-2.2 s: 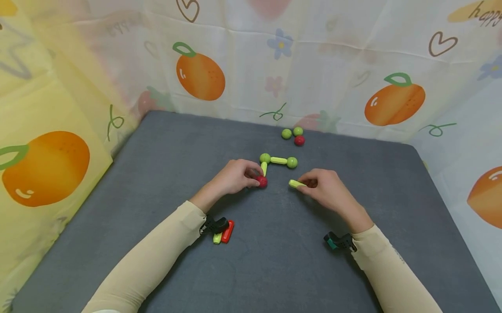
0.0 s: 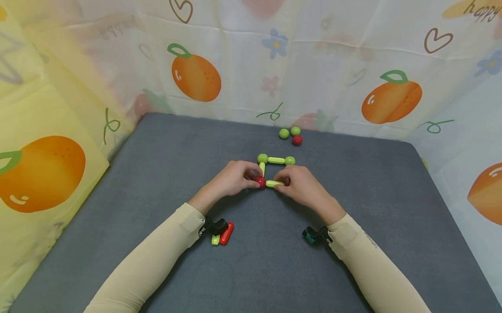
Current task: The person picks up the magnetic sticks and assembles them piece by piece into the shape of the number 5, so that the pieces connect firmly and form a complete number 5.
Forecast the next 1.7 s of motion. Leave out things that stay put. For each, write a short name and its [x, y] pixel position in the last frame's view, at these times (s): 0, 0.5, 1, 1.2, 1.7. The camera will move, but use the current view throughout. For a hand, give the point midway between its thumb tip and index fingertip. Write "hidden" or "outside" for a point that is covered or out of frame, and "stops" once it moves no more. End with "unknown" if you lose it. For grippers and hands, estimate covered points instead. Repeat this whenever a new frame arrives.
right hand: [269, 185] [269, 184] [292, 154] [297, 150] [298, 147]

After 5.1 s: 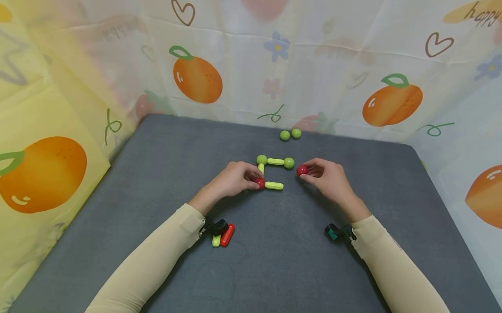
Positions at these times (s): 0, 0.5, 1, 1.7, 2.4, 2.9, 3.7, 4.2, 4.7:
red magnetic ball: [302, 171] [295, 182] [292, 185] stops
red magnetic stick: [227, 236] [227, 236] [227, 236] [227, 236] [227, 236] [227, 236] [240, 227] [268, 214] [282, 202]
left hand: [257, 183] [257, 182] [257, 181] [258, 179] [247, 188] [227, 228] [237, 227] [264, 216] [279, 204]
right hand: [297, 173] [289, 183] [285, 186] [283, 183] stops

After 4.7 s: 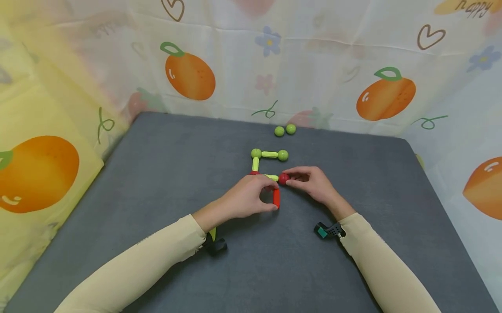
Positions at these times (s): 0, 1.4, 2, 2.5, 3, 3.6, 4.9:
red magnetic stick: [276, 197] [284, 191] stops
left hand: [273, 200] [281, 193] [280, 194] [281, 195] [279, 179] [271, 138] [274, 129]

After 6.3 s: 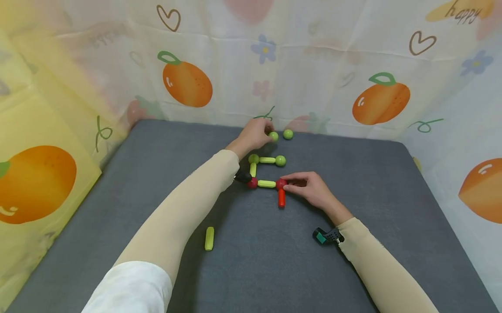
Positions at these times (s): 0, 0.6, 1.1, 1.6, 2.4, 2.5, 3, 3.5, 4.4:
green magnetic ball: [273, 136] [271, 145] [271, 157] [270, 180] [276, 205] [278, 208] [279, 217] [281, 213] [282, 213]
left hand: [271, 137] [268, 147] [267, 158] [266, 181] [272, 207] [273, 211] [275, 219] stops

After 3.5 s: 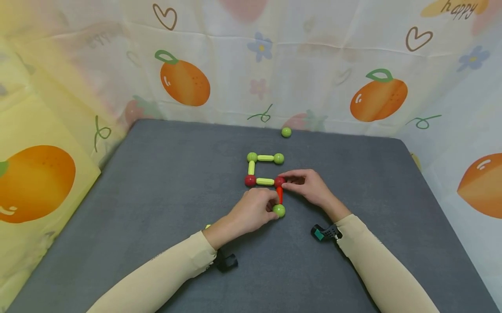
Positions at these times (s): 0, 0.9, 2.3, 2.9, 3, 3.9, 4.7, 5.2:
lime green magnetic stick: [208, 227] [208, 227] [208, 227] [199, 237] [200, 237] [225, 223] [253, 207] [260, 208]
left hand: [274, 213] [275, 212] [216, 219] [207, 235] [206, 236] [224, 224] [252, 209] [260, 208]
right hand: [275, 180] [276, 180] [280, 201] [278, 208] [277, 207] [278, 209] [275, 212] [275, 212]

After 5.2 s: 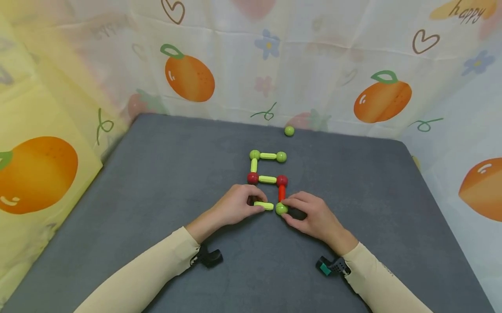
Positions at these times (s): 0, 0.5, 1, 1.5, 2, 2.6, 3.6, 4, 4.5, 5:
green magnetic ball: [289, 131] [289, 131] [289, 131] [289, 131] [289, 131] [289, 131] [292, 133] [291, 138] [291, 140] [277, 141]
left hand: [262, 205] [263, 207] [263, 207] [259, 186] [266, 148] [277, 133] [285, 133] [288, 139] [288, 140] [275, 142]

